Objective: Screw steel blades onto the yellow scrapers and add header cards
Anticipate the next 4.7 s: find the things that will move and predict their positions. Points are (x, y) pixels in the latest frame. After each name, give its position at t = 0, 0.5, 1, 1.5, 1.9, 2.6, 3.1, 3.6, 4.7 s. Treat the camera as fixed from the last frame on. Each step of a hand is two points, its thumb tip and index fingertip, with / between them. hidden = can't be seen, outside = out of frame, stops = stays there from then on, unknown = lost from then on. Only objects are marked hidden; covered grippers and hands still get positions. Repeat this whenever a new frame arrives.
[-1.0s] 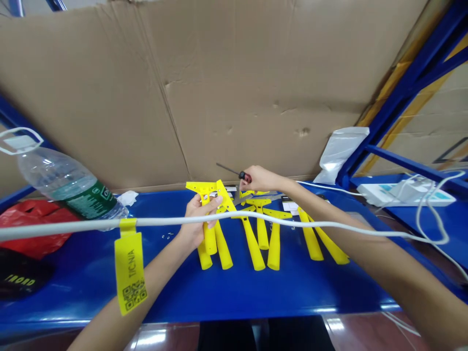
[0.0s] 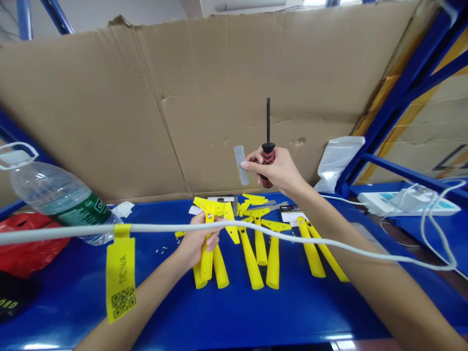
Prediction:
red and black screwdriver: (268, 147) (243, 174) (233, 186) (250, 166) (234, 189) (237, 185) (238, 184) stops
yellow scraper: (208, 239) (210, 239) (204, 234) (209, 247) (213, 250) stops
steel scraper blade: (241, 166) (231, 196) (220, 203) (241, 191) (240, 215) (241, 218) (241, 215) (240, 216) (237, 212)
yellow scraper clamp plate: (231, 222) (232, 224) (223, 216) (235, 195) (232, 217) (233, 220) (233, 220) (232, 219) (229, 217)
left hand: (231, 219)/(221, 223) (233, 220)/(221, 224) (223, 209)/(213, 214) (233, 216)/(231, 224) (237, 222)/(236, 232) (235, 223)/(236, 237) (235, 224)/(235, 235) (233, 221)/(234, 234) (233, 219)/(232, 230)
right hand: (239, 165)/(267, 164) (231, 198)/(246, 193) (217, 213)/(236, 203) (230, 196)/(254, 185) (229, 215)/(239, 206) (228, 214)/(243, 200) (226, 214)/(243, 200) (225, 214)/(245, 197) (221, 211)/(242, 199)

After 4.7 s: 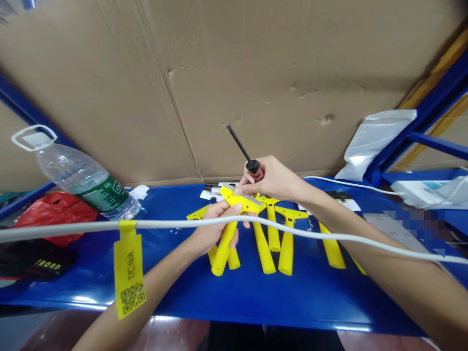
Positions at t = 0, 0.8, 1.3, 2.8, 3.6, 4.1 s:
red and black screwdriver: (252, 164) (244, 171) (216, 216) (236, 197) (251, 174) (252, 178)
yellow scraper: (227, 235) (187, 193) (154, 189) (175, 197) (199, 216) (200, 216)
steel scraper blade: (249, 197) (179, 158) (137, 164) (172, 169) (213, 184) (214, 184)
yellow scraper clamp plate: (241, 202) (179, 164) (139, 169) (172, 173) (211, 189) (213, 190)
left hand: (245, 204)/(244, 215) (184, 166)/(191, 171) (144, 169)/(150, 167) (176, 175)/(183, 175) (213, 193)/(221, 197) (213, 193)/(222, 196)
right hand: (232, 195)/(255, 183) (238, 183)/(250, 175) (215, 225)/(209, 222) (240, 209)/(225, 199) (253, 185)/(243, 177) (252, 186)/(244, 180)

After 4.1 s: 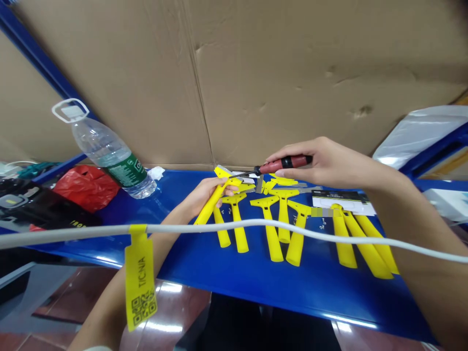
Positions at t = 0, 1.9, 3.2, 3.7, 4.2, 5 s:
red and black screwdriver: (272, 166) hidden (273, 156) stops

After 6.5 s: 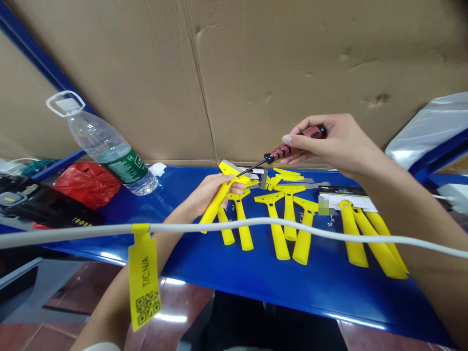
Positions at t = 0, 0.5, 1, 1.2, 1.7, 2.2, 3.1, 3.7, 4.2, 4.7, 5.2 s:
red and black screwdriver: (282, 151) (282, 151) (288, 144) (294, 127) (235, 178) (215, 205) (216, 201) (299, 123) (297, 129) (272, 153) (270, 156)
yellow scraper: (216, 201) (215, 202) (214, 202) (213, 200) (179, 173) (182, 175) (183, 175) (200, 187) (222, 207) stops
steel scraper blade: (234, 167) (235, 168) (234, 169) (230, 167) (170, 141) (174, 142) (178, 143) (210, 154) (243, 176) stops
yellow scraper clamp plate: (233, 174) (232, 174) (231, 175) (228, 172) (171, 147) (175, 148) (178, 149) (209, 160) (239, 180) stops
left hand: (234, 175)/(241, 180) (240, 178)/(240, 184) (239, 179)/(241, 186) (236, 176)/(238, 182) (181, 147)/(182, 148) (185, 147)/(184, 149) (187, 149)/(188, 150) (216, 164)/(219, 169) (246, 186)/(248, 193) stops
right hand: (278, 140)/(288, 142) (276, 142)/(288, 143) (283, 131)/(293, 135) (299, 112)/(309, 117) (238, 182)/(234, 177) (220, 210)/(209, 203) (222, 205)/(214, 199) (326, 106)/(307, 111) (317, 111)/(305, 118) (278, 144)/(275, 146) (275, 146)/(275, 148)

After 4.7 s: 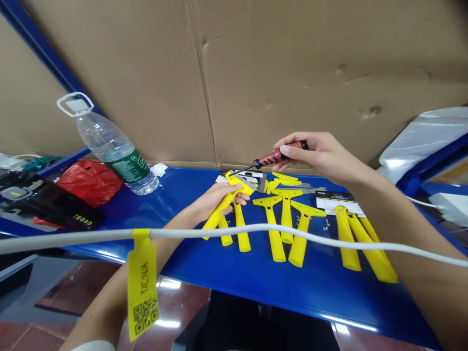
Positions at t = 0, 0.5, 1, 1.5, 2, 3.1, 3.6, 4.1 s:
red and black screwdriver: (271, 158) (269, 160) (270, 160) (277, 149) (269, 157) (258, 166) stops
yellow scraper: (222, 208) (221, 207) (222, 206) (223, 204) (227, 210) (236, 191) stops
steel scraper blade: (244, 180) (244, 182) (245, 180) (243, 177) (252, 185) (257, 179) stops
yellow scraper clamp plate: (241, 185) (240, 185) (241, 184) (239, 181) (248, 189) (252, 183) stops
left hand: (243, 185)/(248, 192) (244, 186)/(247, 193) (238, 178)/(247, 190) (233, 176)/(241, 183) (246, 182)/(252, 199) (241, 197)/(261, 183) (239, 200)/(258, 188) (235, 200)/(254, 191)
right hand: (276, 149)/(274, 151) (274, 151)/(273, 153) (275, 151)/(274, 154) (289, 137)/(289, 141) (251, 167)/(268, 174) (250, 180)/(258, 184) stops

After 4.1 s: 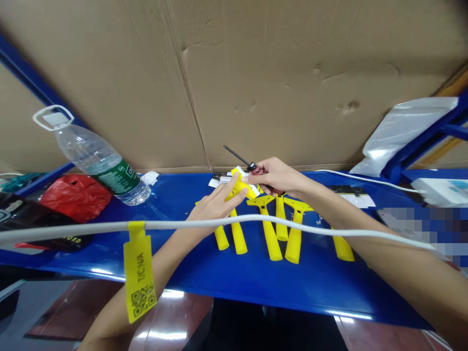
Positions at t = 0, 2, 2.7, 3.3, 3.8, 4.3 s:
red and black screwdriver: (250, 167) (235, 208) (235, 203) (287, 142) (276, 155) (271, 163)
yellow scraper: (230, 195) (166, 178) (184, 179) (198, 188) (211, 197) (213, 200)
steel scraper blade: (249, 181) (172, 141) (191, 144) (207, 152) (225, 166) (226, 168)
yellow scraper clamp plate: (245, 186) (172, 152) (191, 152) (207, 159) (223, 172) (225, 174)
left hand: (228, 203)/(246, 193) (162, 160)/(164, 147) (188, 160)/(180, 152) (206, 167)/(201, 164) (223, 178)/(220, 174) (223, 180)/(221, 175)
right hand: (239, 182)/(252, 184) (230, 217)/(225, 214) (233, 211)/(227, 208) (280, 152)/(277, 143) (274, 163)/(270, 158) (270, 170)/(266, 166)

